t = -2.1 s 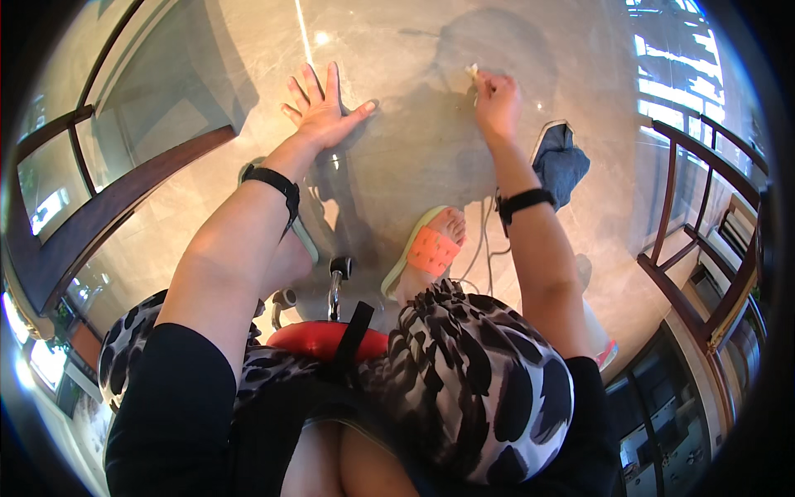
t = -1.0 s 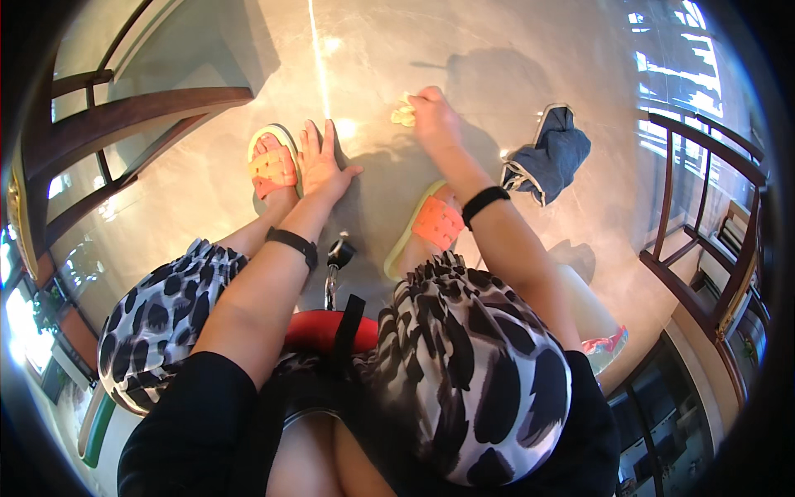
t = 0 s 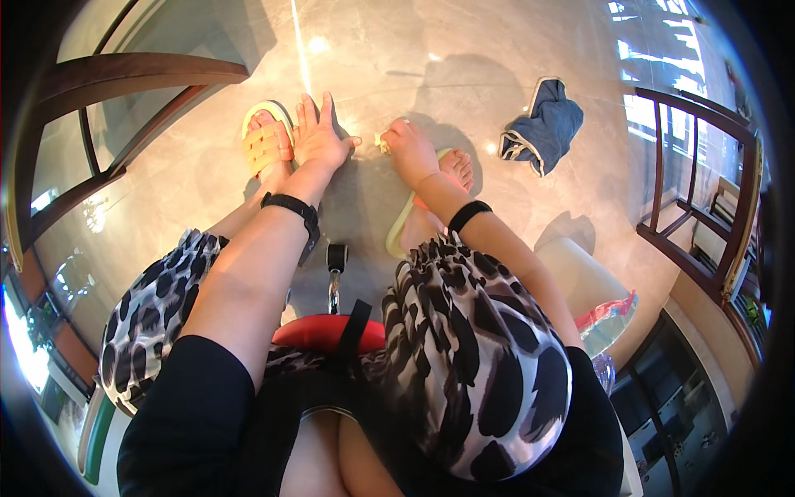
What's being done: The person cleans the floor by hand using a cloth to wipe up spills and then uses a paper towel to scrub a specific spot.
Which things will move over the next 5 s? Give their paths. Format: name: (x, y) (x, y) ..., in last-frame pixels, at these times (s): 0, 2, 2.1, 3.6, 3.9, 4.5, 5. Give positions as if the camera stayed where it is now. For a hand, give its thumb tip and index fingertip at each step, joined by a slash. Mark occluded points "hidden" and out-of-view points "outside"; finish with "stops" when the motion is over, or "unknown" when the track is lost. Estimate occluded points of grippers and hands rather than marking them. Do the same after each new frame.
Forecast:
crumpled yellow paper towel: (383, 142) (407, 143) (406, 147) (448, 50) (371, 108) (482, 46) (379, 130)
right hand: (398, 139)/(395, 135) (415, 144)/(409, 136) (413, 150)/(406, 143) (453, 53)/(449, 50) (381, 109)/(378, 110) (489, 47)/(485, 40) (390, 131)/(384, 129)

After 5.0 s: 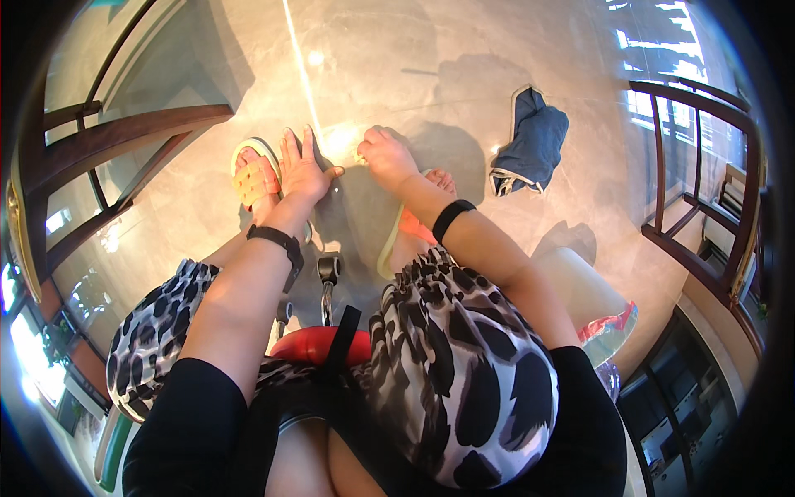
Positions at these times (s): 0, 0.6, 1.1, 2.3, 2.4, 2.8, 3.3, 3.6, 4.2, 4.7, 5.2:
crumpled yellow paper towel: (360, 155) (461, 127) hidden (615, 325) (610, 338) (581, 343) (589, 340) (576, 324) (594, 358) (579, 331) (603, 337)
right hand: (372, 156)/(365, 154) (469, 129)/(466, 123) (378, 149)/(376, 148) (611, 333)/(620, 317) (611, 346)/(618, 331) (586, 348)/(590, 347) (593, 351)/(593, 344) (580, 337)/(581, 338) (591, 361)/(588, 362) (575, 348)/(593, 333) (605, 347)/(604, 337)

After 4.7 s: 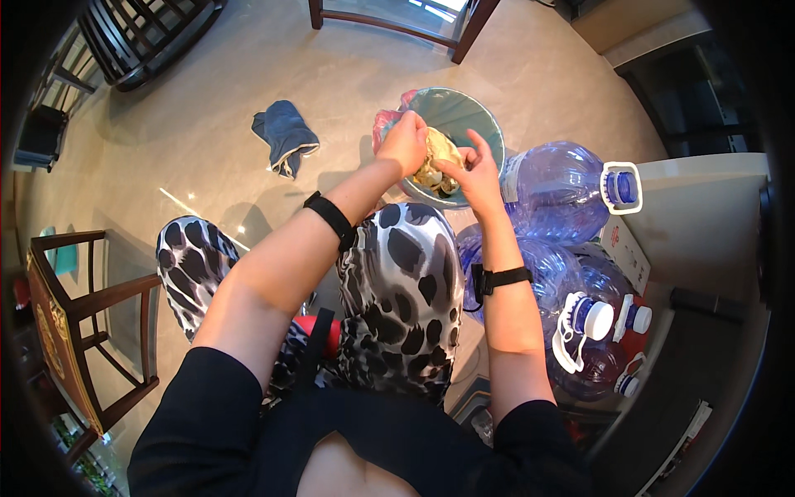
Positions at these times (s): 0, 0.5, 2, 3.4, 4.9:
crumpled yellow paper towel: (437, 152) (454, 130) (446, 148) (387, 61) (187, 258)
blue cleaning cloth: (286, 137) (286, 137) (286, 137) (286, 137) (267, 138)
left hand: (424, 128)/(419, 127) (448, 126)/(442, 120) (453, 134)/(453, 129) (87, 208)/(85, 161) (185, 260)/(180, 253)
right hand: (443, 160)/(453, 140) (465, 130)/(462, 129) (486, 126)/(481, 122) (425, 8)/(418, 19) (279, 145)/(274, 128)

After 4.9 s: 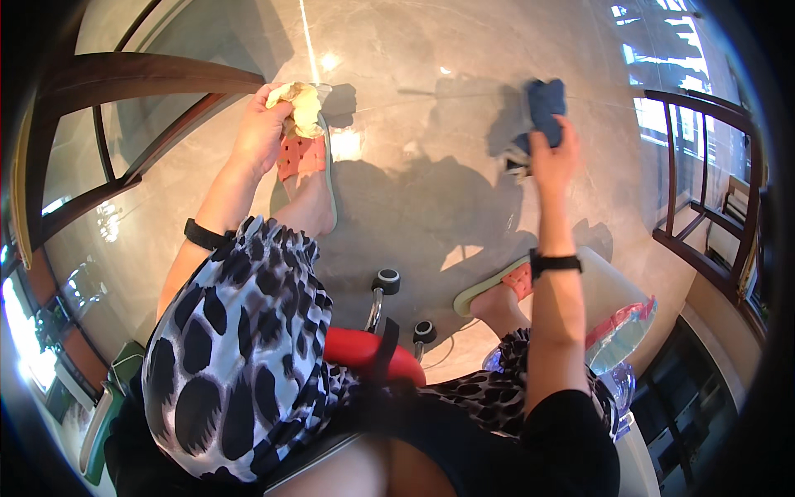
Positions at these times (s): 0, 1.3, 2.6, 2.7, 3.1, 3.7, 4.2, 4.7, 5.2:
crumpled yellow paper towel: (298, 106) (315, 146) (317, 115) (320, 114) (334, 151) (333, 139) (340, 127) (333, 138) (346, 159)
blue cleaning cloth: (542, 118) (397, 62) (412, 134) (412, 133) (511, 116) (415, 188) (474, 166) (446, 181) (443, 185)
left hand: (293, 107)/(294, 89) (309, 143)/(320, 126) (307, 121)/(327, 99) (310, 121)/(329, 99) (332, 154)/(350, 139) (332, 145)/(346, 135) (340, 132)/(354, 125) (344, 142)/(363, 138) (339, 161)/(356, 154)
right hand: (537, 134)/(554, 116) (380, 83)/(368, 60) (420, 150)/(405, 128) (411, 154)/(395, 133) (484, 118)/(480, 108) (409, 217)/(395, 199) (446, 181)/(448, 161) (451, 215)/(441, 199) (422, 208)/(418, 188)

